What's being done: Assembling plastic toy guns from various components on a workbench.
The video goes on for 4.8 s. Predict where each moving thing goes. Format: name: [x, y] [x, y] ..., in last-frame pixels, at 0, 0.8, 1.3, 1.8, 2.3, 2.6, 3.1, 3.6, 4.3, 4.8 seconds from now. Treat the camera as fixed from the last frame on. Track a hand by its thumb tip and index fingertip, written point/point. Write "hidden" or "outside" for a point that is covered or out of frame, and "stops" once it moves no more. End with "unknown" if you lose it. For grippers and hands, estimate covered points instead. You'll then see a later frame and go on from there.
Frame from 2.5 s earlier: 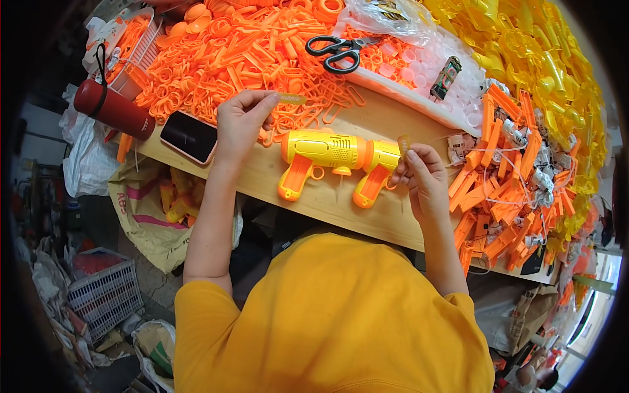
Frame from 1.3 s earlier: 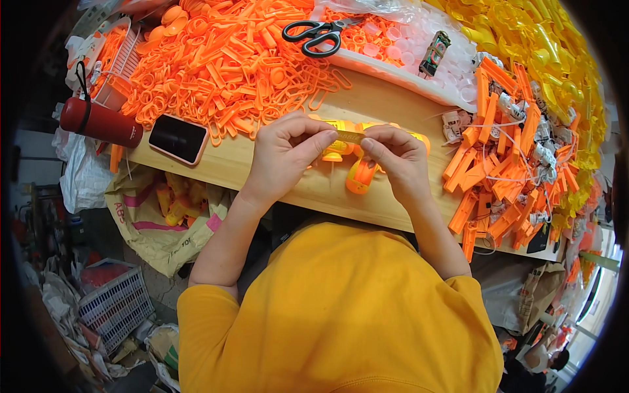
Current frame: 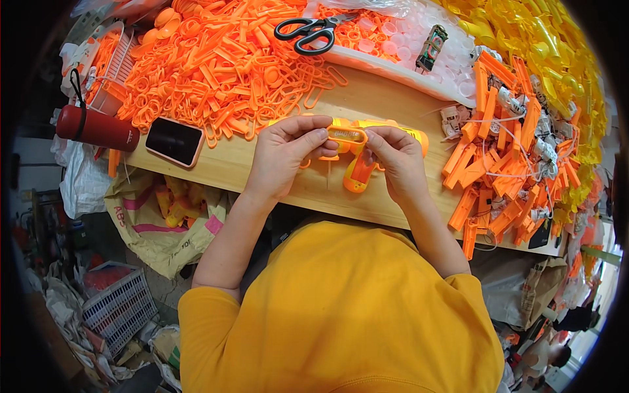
yellow and orange toy gun: [334, 145] [334, 145] [334, 145] [334, 145] [294, 141] [290, 142] [294, 139] [310, 142] stops
oval Bubble label: [345, 135] [344, 131] [344, 132] [316, 127] [298, 134] [293, 135] stops
oval Bubble label: hidden hidden hidden hidden [311, 106] [309, 107] [307, 104] [346, 114] [365, 126] [372, 128]
orange oval plastic frame: [346, 136] [345, 132] [342, 133] [317, 127] [298, 135] [293, 136] stops
left hand: [320, 130]/[329, 120] [320, 129]/[327, 122] [327, 136]/[332, 117] [303, 139]/[308, 120] [288, 144]/[289, 134] [283, 139]/[285, 125] [287, 135]/[288, 118] [282, 75]/[280, 65] [255, 67]/[255, 60] [298, 91]/[300, 81]
right hand: [370, 134]/[362, 133] [372, 134]/[362, 128] [370, 132]/[361, 130] [340, 129]/[338, 118] [315, 129]/[317, 109] [313, 129]/[315, 108] [313, 129]/[312, 107] [357, 128]/[353, 117] [379, 132]/[379, 121] [389, 132]/[384, 125]

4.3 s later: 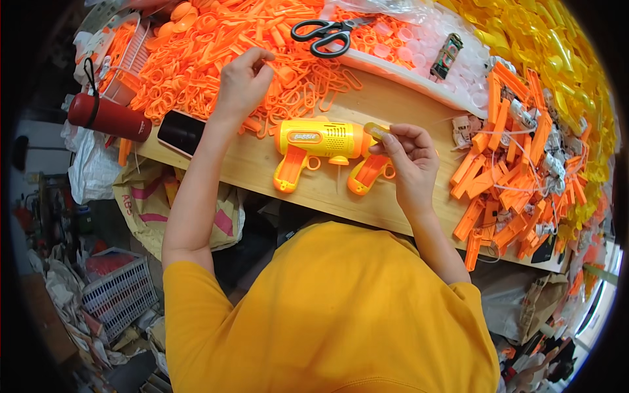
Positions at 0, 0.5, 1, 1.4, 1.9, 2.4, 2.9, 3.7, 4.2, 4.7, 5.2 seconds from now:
yellow and orange toy gun: [374, 163] [374, 163] [374, 163] [374, 163] [374, 163] [374, 163] [374, 163] [398, 161] [397, 160] [407, 151] [383, 118]
oval Bubble label: [376, 131] [383, 133] [382, 139] [381, 139] [382, 144] [392, 145] [408, 141] [402, 155] [397, 156] [400, 142] hidden
orange oval plastic frame: hidden [332, 103] [369, 134] [377, 139] [382, 144] [392, 146] [408, 141] [401, 155] [397, 157] [399, 142] hidden
left hand: [270, 66]/[269, 59] [311, 93]/[314, 83] [352, 126]/[360, 118] [356, 132]/[365, 122] [360, 136]/[367, 127] [373, 136]/[380, 130] [396, 147]/[408, 135] [393, 156]/[402, 147] [388, 157]/[397, 142] [387, 148]/[413, 120] [371, 112]/[408, 132]
right hand: [389, 137]/[391, 127] [400, 138]/[395, 131] [401, 146]/[395, 132] [400, 150]/[392, 134] [401, 152]/[392, 134] [415, 150]/[416, 133] [420, 145]/[428, 132] [410, 157]/[419, 149] [410, 158]/[420, 151] [472, 164]/[463, 148] [446, 144]/[432, 107]

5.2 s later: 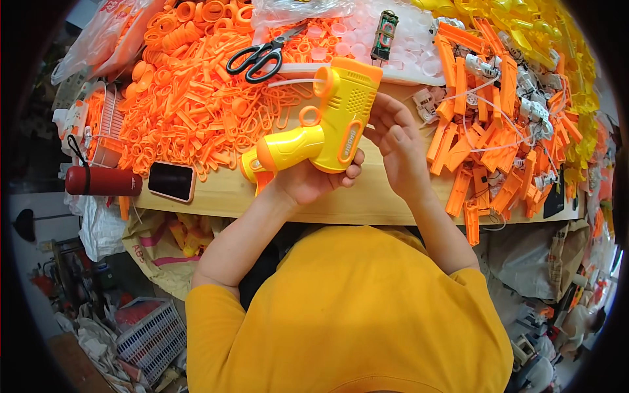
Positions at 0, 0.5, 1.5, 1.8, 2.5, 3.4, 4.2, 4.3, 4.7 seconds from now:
yellow and orange toy gun: [253, 165] [281, 157] [166, 227] [141, 260] hidden hidden hidden hidden hidden
yellow and orange toy gun: [334, 120] [379, 149] [214, 218] [147, 257] hidden hidden hidden hidden hidden
yellow and orange toy gun: hidden hidden hidden hidden outside outside outside outside [300, 20]
left hand: [314, 120]/[358, 127] [296, 173]/[292, 136] [175, 218]/[193, 191] [159, 263]/[150, 237] [151, 28]/[149, 30] outside [304, 27]/outside [301, 26]/outside [297, 34]/[298, 6]
right hand: [392, 127]/[376, 94] [400, 128]/[367, 124] [209, 171]/[210, 178] [136, 250]/[142, 220] outside outside outside outside outside

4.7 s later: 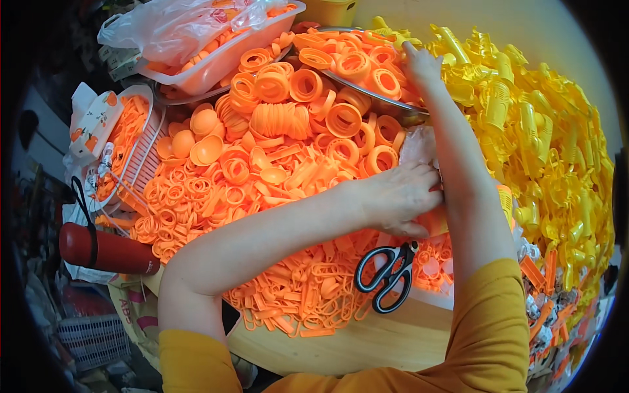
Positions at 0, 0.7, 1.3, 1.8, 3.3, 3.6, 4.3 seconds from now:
yellow and orange toy gun: [434, 218] [450, 208] stops
yellow and orange toy gun: hidden [520, 85] [441, 368] [394, 358] [371, 350] stops
left hand: [422, 232]/[440, 197] [411, 209]/[423, 185] [379, 356]/[391, 337] [359, 366]/[369, 345] [342, 303]/[342, 294] [337, 300]/[334, 293] [321, 307]/[316, 302]
right hand: [398, 64]/[405, 47] [559, 100]/[553, 97] [437, 359]/[467, 310] [394, 357]/[413, 326] [390, 349]/[400, 337] [453, 285]/[468, 267] [437, 157]/[431, 148]

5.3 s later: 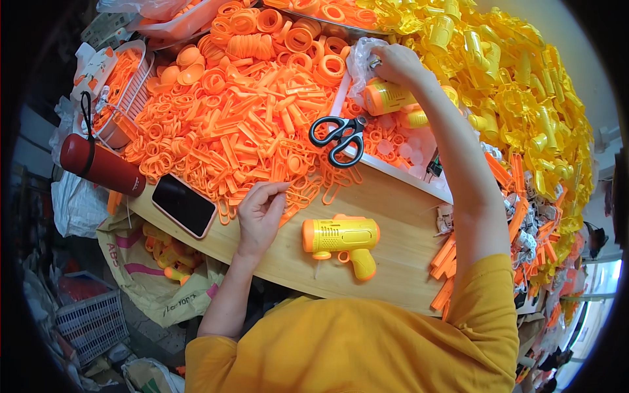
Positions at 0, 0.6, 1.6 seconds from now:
right hand: [378, 62]/[371, 54] [382, 53]/[385, 49] [374, 66]/[378, 61]

